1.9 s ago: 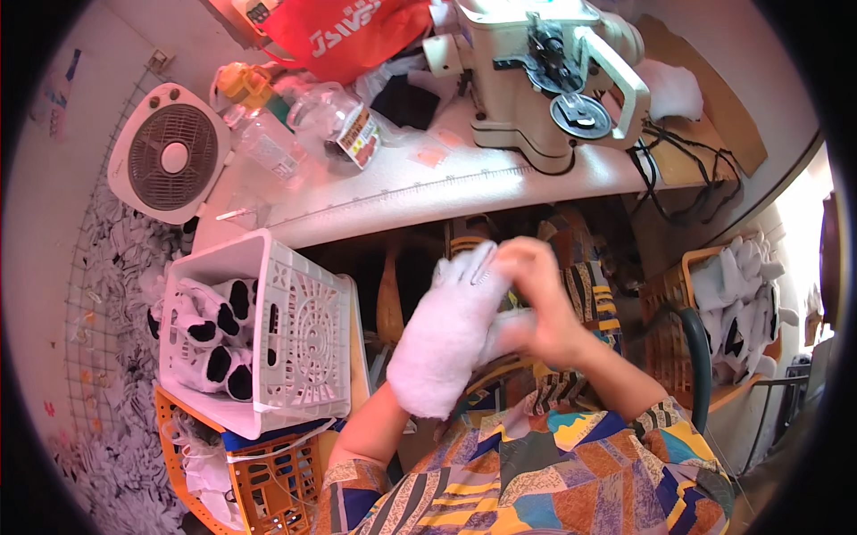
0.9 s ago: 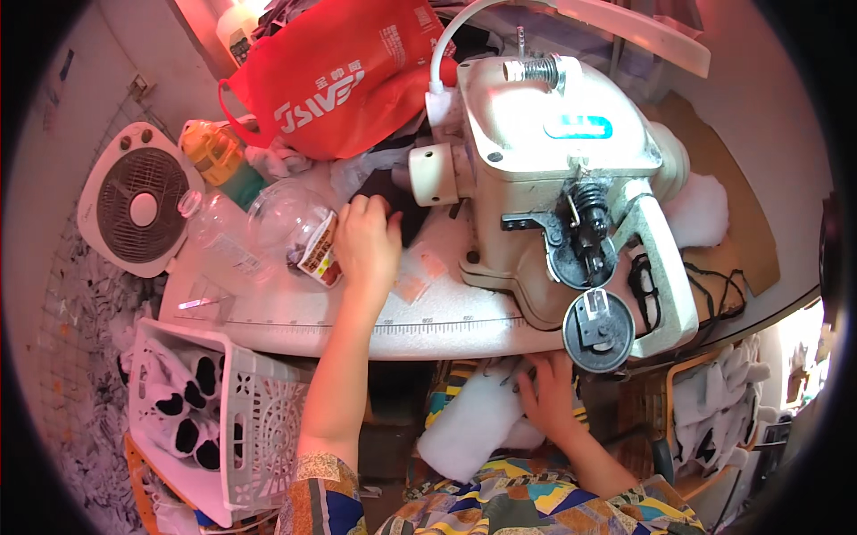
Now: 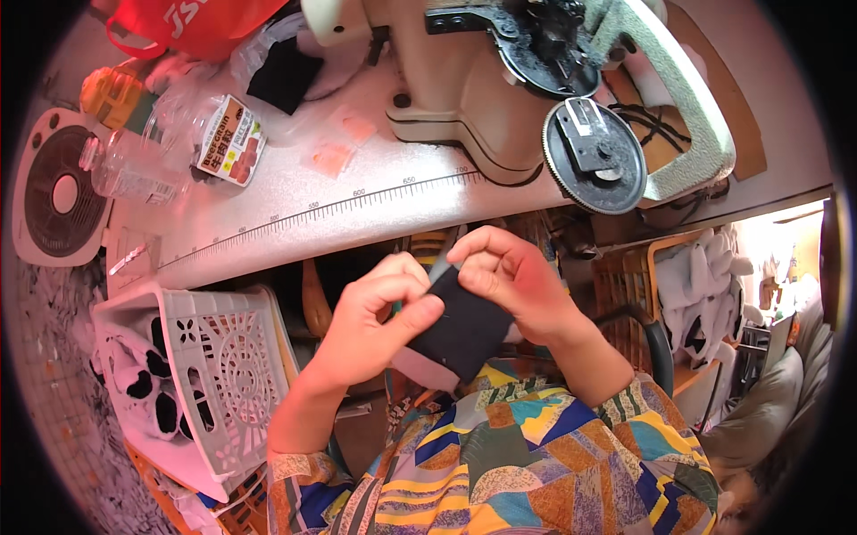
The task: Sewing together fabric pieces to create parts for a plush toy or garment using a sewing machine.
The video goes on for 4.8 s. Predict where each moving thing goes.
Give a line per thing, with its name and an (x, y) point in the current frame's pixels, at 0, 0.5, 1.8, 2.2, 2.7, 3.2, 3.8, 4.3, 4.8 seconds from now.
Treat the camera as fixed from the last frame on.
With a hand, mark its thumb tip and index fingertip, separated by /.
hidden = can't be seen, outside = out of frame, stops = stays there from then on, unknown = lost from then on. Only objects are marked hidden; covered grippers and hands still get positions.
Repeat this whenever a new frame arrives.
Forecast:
white plush paw glove: (426, 370) (426, 370) (426, 370) (426, 370) (426, 370) (426, 370) (462, 304) (498, 256) (516, 386)
black fabric cuff: (462, 325) (442, 271) (433, 280) (434, 287) (459, 288) (446, 288) (574, 262) (550, 346) (577, 312)
left hand: (442, 311)/(424, 317) (384, 242)/(420, 248) (388, 246)/(382, 233) (393, 267)/(392, 265) (422, 292)/(399, 248) (396, 266)/(407, 241) (393, 365)/(431, 338) (460, 288)/(470, 271) (462, 360)/(476, 350)
right hand: (462, 270)/(453, 253) (453, 348)/(469, 302) (458, 341)/(464, 320) (465, 347)/(459, 300) (476, 311)/(475, 309) (457, 347)/(464, 315) (605, 339)/(561, 258) (528, 385)/(500, 338) (540, 380)/(483, 309)

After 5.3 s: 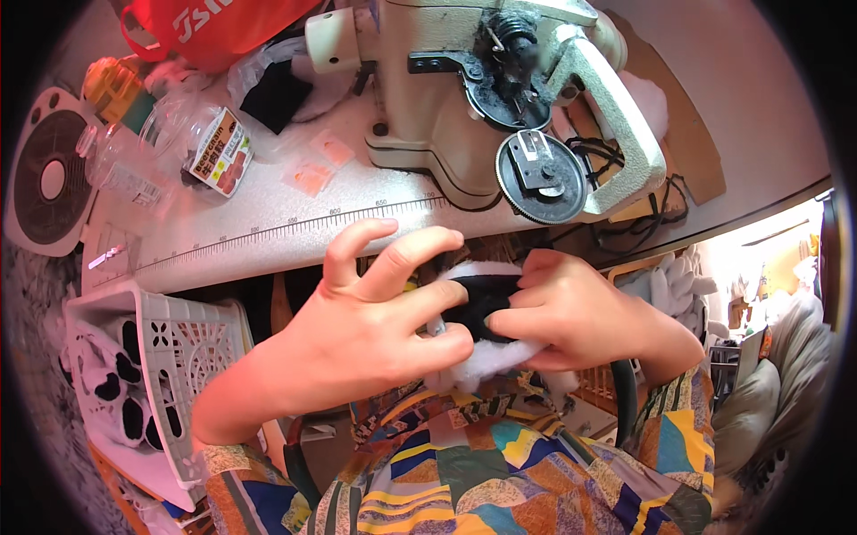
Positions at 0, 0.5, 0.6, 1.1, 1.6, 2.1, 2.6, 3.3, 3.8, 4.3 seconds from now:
white plush paw glove: (489, 358) (503, 375) (503, 371) (489, 357) (483, 361) (468, 316) (470, 238) (493, 238) (452, 220) (464, 236)
black fabric cuff: (482, 305) (491, 303) (485, 298) (467, 290) (472, 298) (460, 241) (438, 149) (449, 146) (444, 169) (455, 177)
left hand: (428, 345)/(427, 346) (467, 385)/(454, 363) (470, 381)/(452, 358) (459, 364)/(427, 349) (443, 374)/(425, 367) (458, 276)/(456, 266) (429, 168)/(447, 143) (450, 181)/(474, 153) (430, 197)/(424, 177) (433, 188)/(434, 170)
right hand: (524, 360)/(500, 332) (517, 393)/(504, 356) (518, 389)/(514, 349) (514, 360)/(528, 331) (522, 333)/(545, 324) (514, 289)/(505, 252) (521, 182)/(520, 158) (628, 219)/(638, 191) (445, 311)/(465, 284) (477, 290)/(498, 247)

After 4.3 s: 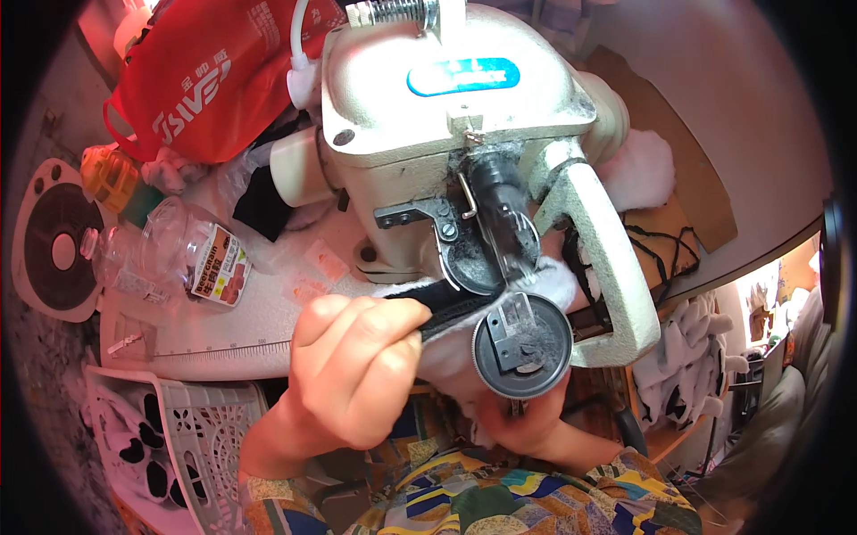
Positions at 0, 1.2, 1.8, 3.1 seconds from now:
white plush paw glove: (455, 364) (456, 383) (441, 400) (465, 398)
black fabric cuff: (445, 302) (437, 297) (432, 315) (441, 307)
left hand: (415, 341)/(410, 337) (423, 347)/(412, 339) (404, 373)/(405, 364) (445, 333)/(440, 348)
right hand: (477, 393)/(495, 355) (490, 386)/(500, 331) (476, 393)/(469, 355) (505, 353)/(515, 309)

